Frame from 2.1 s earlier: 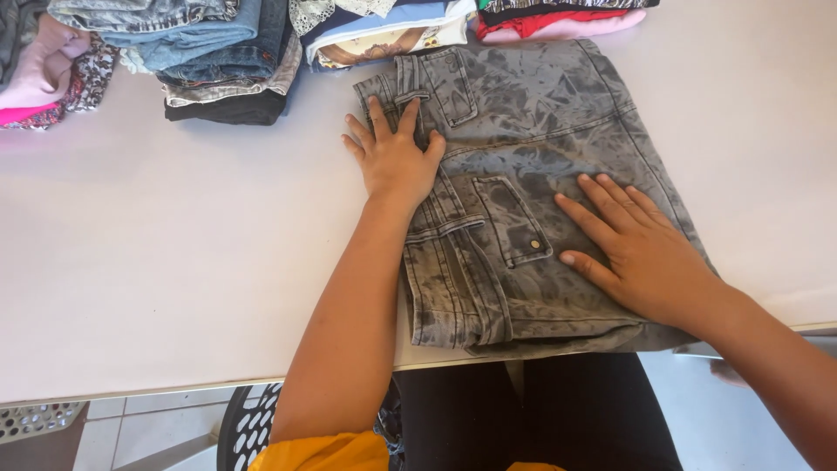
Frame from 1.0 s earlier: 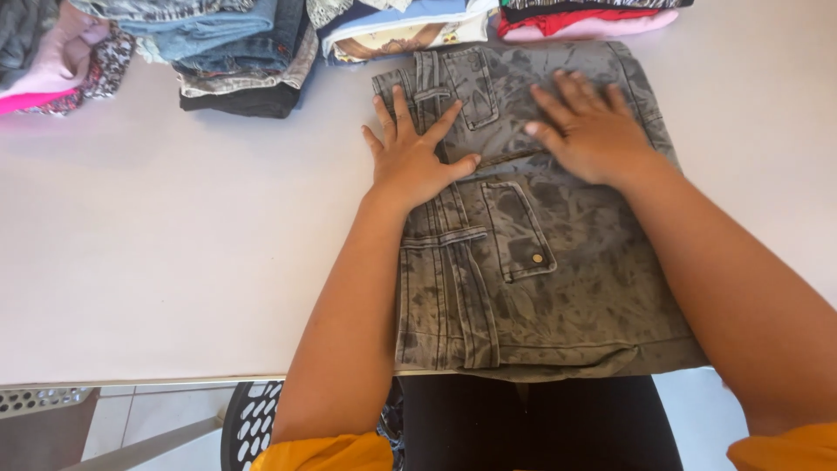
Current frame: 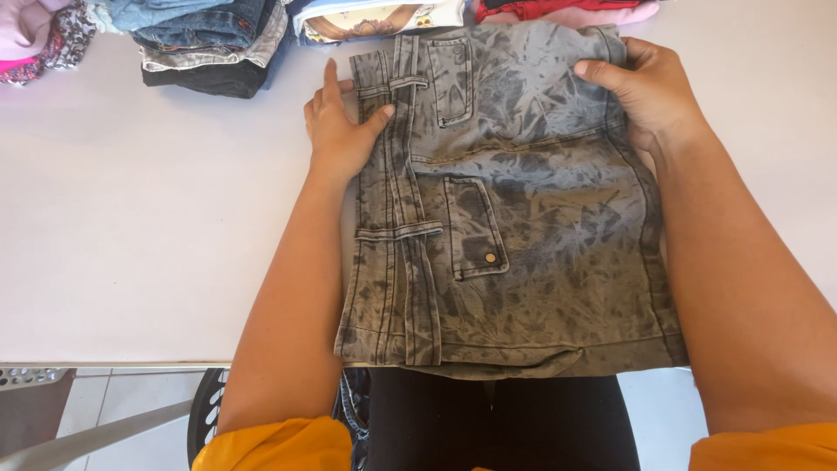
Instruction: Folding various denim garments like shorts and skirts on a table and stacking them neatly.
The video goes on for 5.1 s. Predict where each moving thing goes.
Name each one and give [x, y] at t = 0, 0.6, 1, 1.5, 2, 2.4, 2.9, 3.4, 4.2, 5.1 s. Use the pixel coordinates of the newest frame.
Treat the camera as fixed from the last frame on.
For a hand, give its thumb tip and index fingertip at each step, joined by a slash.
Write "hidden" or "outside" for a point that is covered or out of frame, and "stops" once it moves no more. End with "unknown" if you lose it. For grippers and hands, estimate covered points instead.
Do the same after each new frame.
gray mottled denim shorts: [513, 209] [508, 195] [504, 195] [509, 195] [507, 219] [502, 207] [481, 211] [472, 215] [471, 211] [436, 149]
left hand: [389, 107]/[328, 61] [394, 91]/[342, 62] [390, 99]/[375, 77] [380, 88]/[366, 74] [399, 113]/[392, 85] [398, 157]/[408, 131] [380, 129]/[381, 124] [383, 145]/[385, 130] [386, 143]/[386, 127] [398, 109]/[394, 84]
right hand: [575, 68]/[586, 55] [609, 88]/[635, 64] [594, 76]/[613, 33] [632, 70]/outside [484, 117]/[480, 100] [558, 55]/[555, 66] [429, 235]/[409, 224] [426, 297]/[427, 290] [375, 350]/[329, 256] [416, 275]/[397, 205]

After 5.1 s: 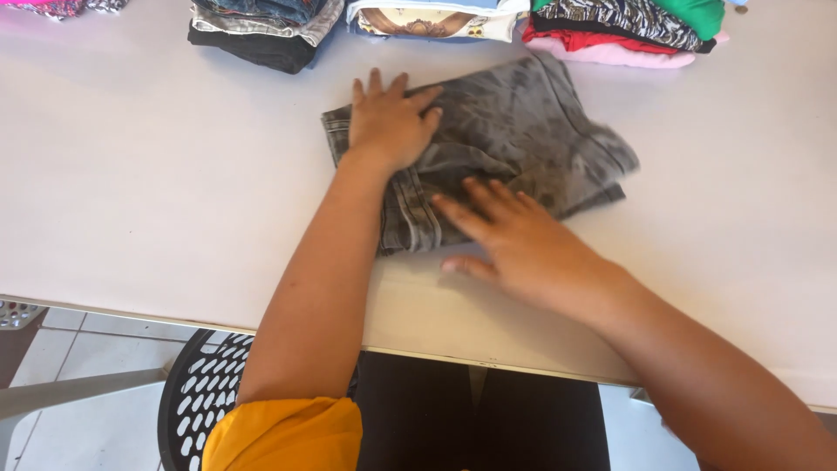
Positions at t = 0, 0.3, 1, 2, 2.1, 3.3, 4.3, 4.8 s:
gray mottled denim shorts: [477, 150] [479, 150] [479, 155] [485, 160] [485, 160] [511, 150] [540, 198] [532, 189]
left hand: [442, 108]/[439, 84] [439, 107]/[438, 89] [490, 165]/[453, 99] [472, 134]/[464, 99] [471, 133]/[461, 99] [472, 145]/[450, 95] [480, 189]/[479, 104] [478, 174]/[480, 88]
right hand: [444, 267]/[432, 198] [502, 174]/[495, 158] [556, 157]/[568, 172] [602, 139]/[638, 84] [565, 134]/[590, 74] [464, 178]/[469, 130] [477, 160]/[484, 118] [607, 136]/[619, 115]

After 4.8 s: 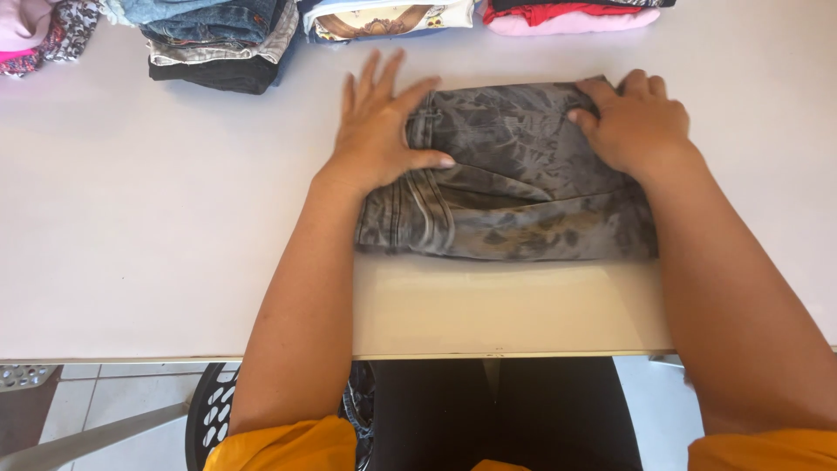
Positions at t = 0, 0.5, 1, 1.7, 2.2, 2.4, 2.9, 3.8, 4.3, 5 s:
gray mottled denim shorts: [510, 170] [492, 178] [487, 175] [491, 175] [504, 172] [535, 147] [539, 138] [492, 89] [490, 92] [473, 110]
left hand: [451, 164]/[440, 77] [530, 179]/[496, 115] [470, 156]/[473, 141] [459, 136]/[459, 129] [459, 126]/[458, 126] [487, 181]/[525, 153] [535, 219]/[557, 160] [429, 91]/[424, 95] [396, 73]/[386, 131] [391, 106]/[389, 116]
right hand: [575, 105]/[585, 82] [579, 128]/[587, 91] [604, 100]/[590, 133] [573, 131]/[534, 121] [567, 132]/[552, 122] [594, 103]/[585, 90] [606, 108]/[596, 85] [572, 62]/[573, 62] [583, 46]/[573, 40] [490, 82]/[496, 9]

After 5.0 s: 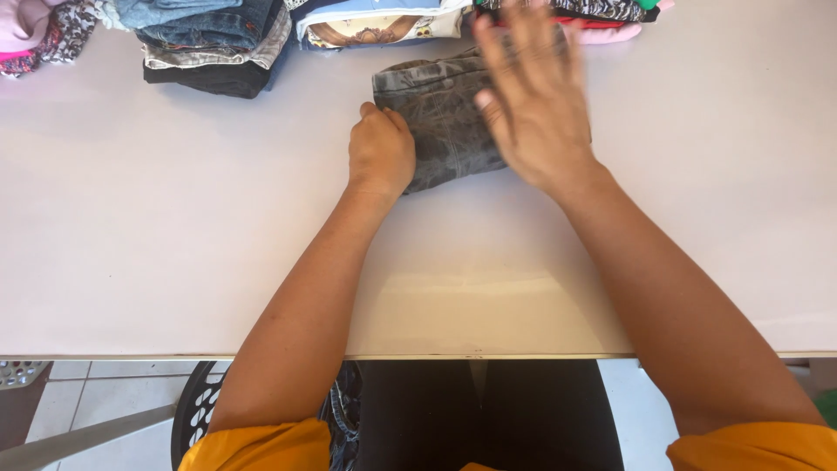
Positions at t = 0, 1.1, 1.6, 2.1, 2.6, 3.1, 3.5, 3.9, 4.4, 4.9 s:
gray mottled denim shorts: [464, 118] [479, 117] [463, 122] [478, 96] [494, 130] [464, 168] [485, 115] [491, 113] [507, 87] [489, 135]
left hand: [384, 113]/[382, 122] [465, 124]/[432, 79] [481, 163]/[447, 88] [462, 169]/[474, 110] [431, 127]/[452, 123] [423, 123]/[419, 111] [408, 92]/[413, 83] [457, 116]/[408, 50] [446, 95]/[403, 41] [447, 131]/[435, 124]
right hand: [478, 91]/[483, 22] [535, 83]/[558, 39] [518, 93]/[531, 54] [605, 122]/[584, 36] [572, 70]/[567, 22] [519, 94]/[539, 94] [572, 61]/[578, 80] [571, 65]/[557, 94] [614, 28]/[630, 29] [542, 58]/outside

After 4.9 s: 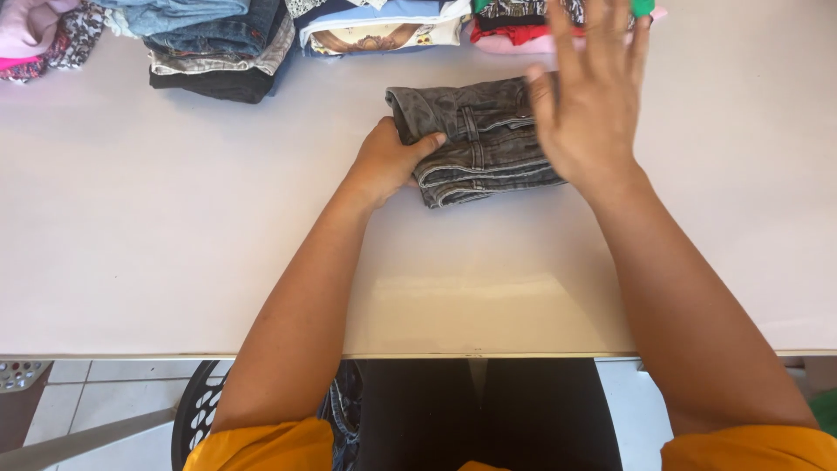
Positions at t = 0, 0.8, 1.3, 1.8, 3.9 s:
gray mottled denim shorts: [484, 137] [487, 138] [475, 137] [452, 140] outside
left hand: [442, 134]/[431, 127] [479, 120]/[454, 87] [465, 114]/[422, 102] [428, 144]/[420, 122] outside
right hand: [534, 62]/outside [512, 118]/[506, 93] [516, 107]/[566, 91] [507, 122]/[521, 71] unknown

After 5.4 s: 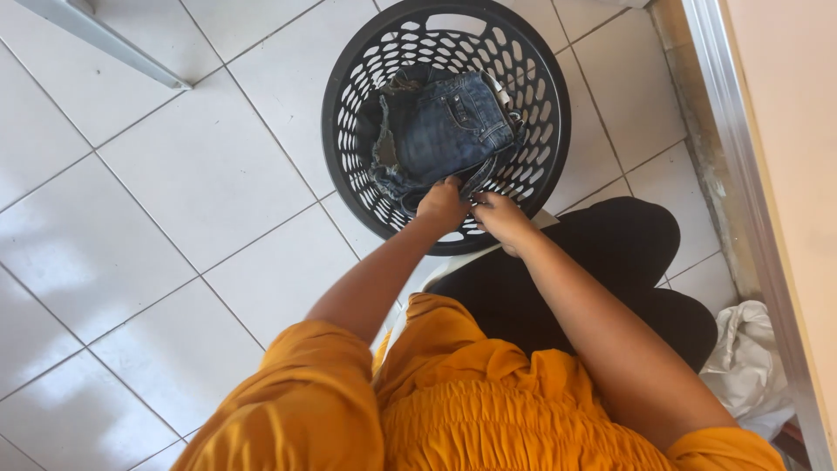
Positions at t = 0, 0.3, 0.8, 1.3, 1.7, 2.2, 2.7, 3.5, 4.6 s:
distressed blue denim shorts with white fraying: [464, 186] [472, 180] [481, 204] [534, 173] [508, 196] [544, 182] [502, 184] [426, 213] [426, 213]
dark blue denim cutoff shorts: [438, 128] [438, 128] [438, 128] [438, 128] [429, 130] [446, 147] [460, 142] [494, 192] outside
left hand: [465, 201]/[458, 188] [471, 203]/[461, 198] [540, 307]/[495, 291] [448, 212]/[439, 185] [430, 171]/[421, 169] [427, 153]/[413, 160] [441, 133]/[429, 124] [451, 175]/[432, 143] unknown
right hand: [473, 207]/[476, 194] [494, 193]/[505, 184] [499, 173]/[497, 172] [574, 138]/[588, 125] [548, 148]/[558, 149] [585, 140]/[590, 142] [538, 160]/[543, 153] [562, 154]/[573, 126] unknown

